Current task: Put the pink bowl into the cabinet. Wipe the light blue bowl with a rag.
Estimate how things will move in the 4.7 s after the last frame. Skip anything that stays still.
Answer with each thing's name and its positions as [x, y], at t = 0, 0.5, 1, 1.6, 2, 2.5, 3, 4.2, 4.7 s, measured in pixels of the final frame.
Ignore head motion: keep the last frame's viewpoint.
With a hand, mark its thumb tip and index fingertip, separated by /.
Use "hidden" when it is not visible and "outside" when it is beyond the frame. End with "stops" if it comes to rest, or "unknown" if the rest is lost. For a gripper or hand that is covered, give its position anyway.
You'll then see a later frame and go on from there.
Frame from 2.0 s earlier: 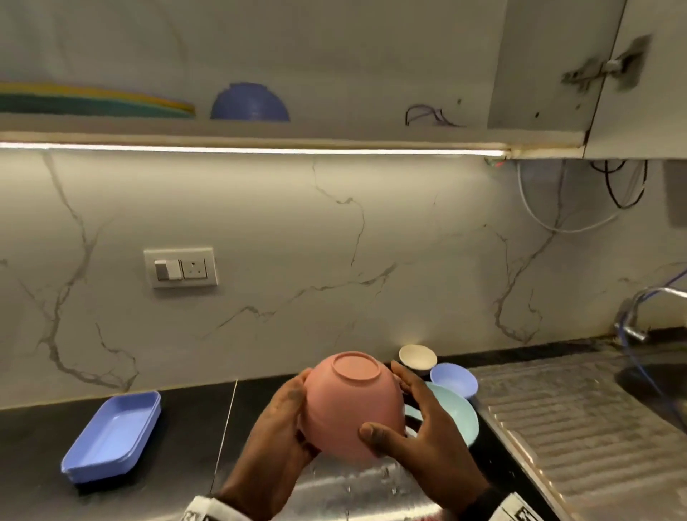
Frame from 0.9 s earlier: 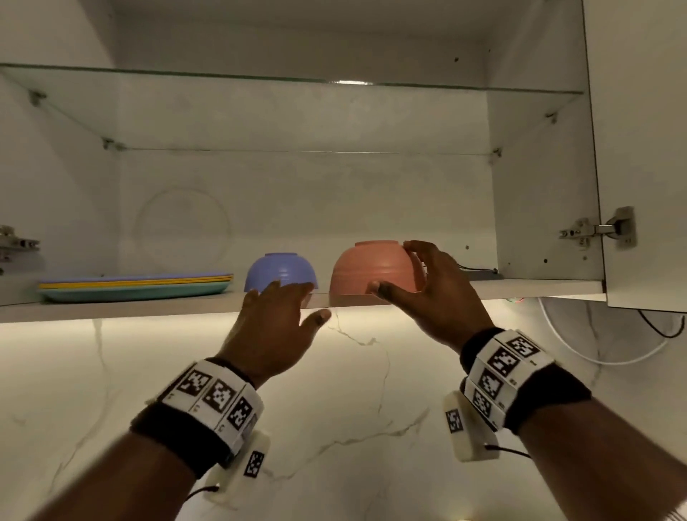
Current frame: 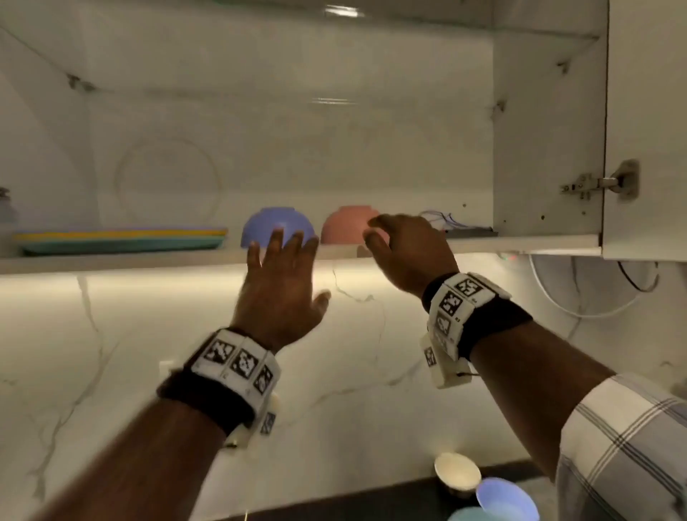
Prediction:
light blue bowl: [478, 516] [478, 516] [478, 516] outside outside outside outside outside outside
left hand: [323, 301]/[307, 245] outside/[379, 507] outside outside outside outside outside outside outside
right hand: [368, 232]/[370, 229] outside outside outside outside outside outside outside outside

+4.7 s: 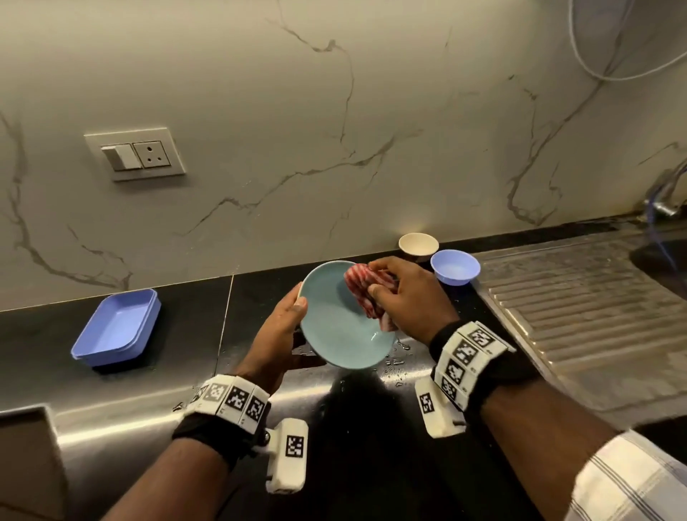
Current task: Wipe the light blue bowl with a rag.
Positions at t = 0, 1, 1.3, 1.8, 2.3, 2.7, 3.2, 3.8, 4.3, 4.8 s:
light blue bowl: [343, 316] [442, 285] [529, 266] [554, 249] [463, 297] [399, 307] [360, 310] [343, 301] [347, 320] [337, 291]
red and white checked rag: [368, 290] [451, 260] [545, 256] [575, 252] [455, 267] [394, 267] [348, 283] [318, 353] [327, 275] [328, 325]
left hand: [307, 295]/[321, 280] [429, 277]/[422, 239] [540, 274]/[537, 222] [553, 277]/[555, 216] [438, 287]/[436, 250] [369, 294]/[366, 257] [319, 292]/[325, 260] [301, 298]/[308, 266] [314, 299]/[322, 258] [305, 304]/[297, 262]
right hand: [374, 287]/[370, 267] [465, 263]/[456, 238] [558, 265]/[552, 235] [581, 258]/[592, 231] [469, 251]/[474, 238] [402, 252]/[414, 246] [352, 271]/[353, 257] [323, 355]/[304, 333] [337, 291]/[327, 289] [346, 322]/[325, 301]

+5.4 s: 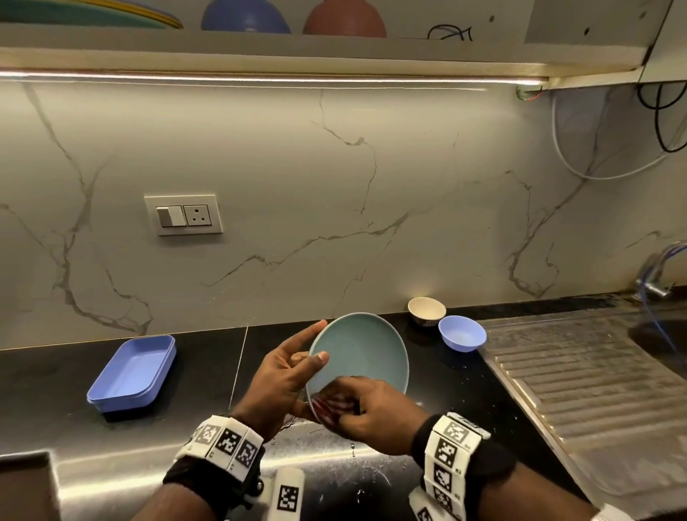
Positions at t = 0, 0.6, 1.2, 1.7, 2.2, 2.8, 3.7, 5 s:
light blue bowl: [360, 360] [351, 369] [348, 363] [339, 376] [345, 379] [351, 374] [326, 388] [327, 415]
red and white checked rag: [331, 407] [350, 358] [332, 420] [380, 362] [364, 369] [369, 370] [411, 365] [321, 345]
left hand: [324, 356]/[326, 324] [322, 353]/[327, 317] [311, 354]/[317, 327] [306, 359]/[312, 327] [319, 368]/[327, 326] [363, 401]/[343, 342] [304, 370]/[304, 364] [315, 355]/[336, 356]
right hand: [328, 417]/[319, 394] [362, 392]/[349, 365] [323, 438]/[323, 409] [393, 380]/[375, 369] [372, 393]/[360, 380] [370, 330]/[360, 332] [401, 349]/[406, 332] [319, 361]/[313, 337]

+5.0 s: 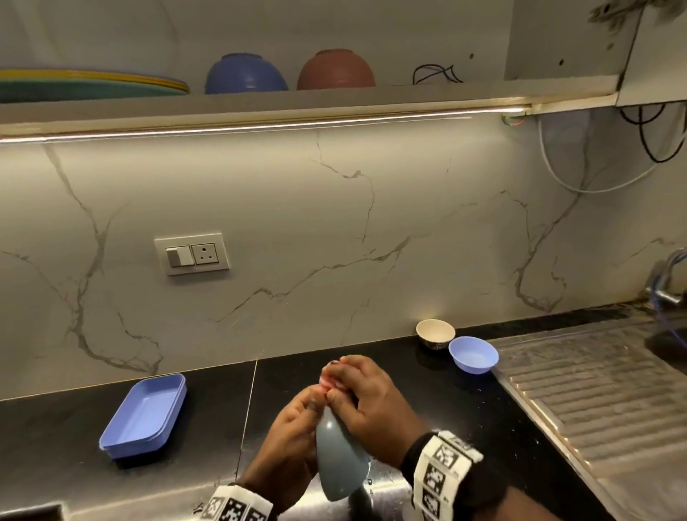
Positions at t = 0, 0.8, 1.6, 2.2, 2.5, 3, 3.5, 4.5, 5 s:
light blue bowl: [340, 451] [329, 427] [319, 386] [338, 437] [324, 472] [326, 412] [328, 406] [315, 400] [326, 421]
red and white checked rag: [331, 378] [329, 381] [369, 416] [364, 388] [316, 390] [358, 386] [362, 379] [344, 420] [397, 414]
left hand: [325, 389]/[346, 389] [294, 365]/[343, 374] [272, 373]/[298, 359] [297, 397]/[313, 414] [285, 378]/[332, 400] [289, 373]/[307, 378] [295, 377]/[314, 370] [273, 382]/[301, 378] [264, 391]/[303, 385]
right hand: [329, 395]/[323, 370] [318, 410]/[311, 386] [367, 405]/[366, 387] [362, 367]/[353, 361] [303, 419]/[300, 400] [360, 383]/[357, 354] [368, 386]/[364, 352] [338, 450]/[319, 433] [396, 391]/[390, 378]

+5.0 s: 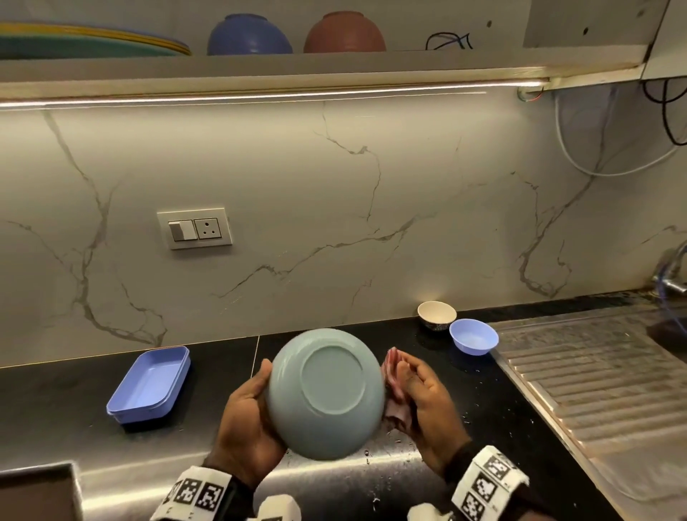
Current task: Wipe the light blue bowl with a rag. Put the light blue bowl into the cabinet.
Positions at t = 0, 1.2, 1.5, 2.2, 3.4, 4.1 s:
light blue bowl: [325, 393] [334, 413] [346, 395] [326, 386] outside outside
red and white checked rag: [396, 389] [341, 399] [331, 425] [435, 447] hidden hidden
left hand: [266, 362]/[304, 358] [313, 411]/[318, 353] [309, 383]/[313, 359] [280, 370]/[288, 355] [309, 59]/outside [374, 55]/outside
right hand: [396, 367]/[390, 355] [340, 424]/[331, 390] [319, 421]/[312, 405] [424, 432]/[418, 420] [491, 54]/outside [473, 56]/outside

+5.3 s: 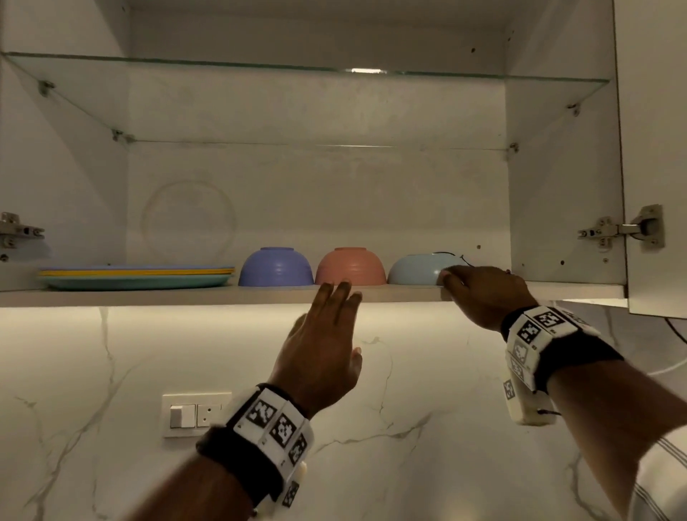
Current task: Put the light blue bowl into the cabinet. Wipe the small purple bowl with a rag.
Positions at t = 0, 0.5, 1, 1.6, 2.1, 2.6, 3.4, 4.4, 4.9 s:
left hand: [362, 347]/[356, 289] [401, 473]/[390, 409] outside outside outside outside outside outside outside
right hand: [444, 271]/[445, 283] [427, 451]/[422, 412] outside outside outside outside outside outside outside

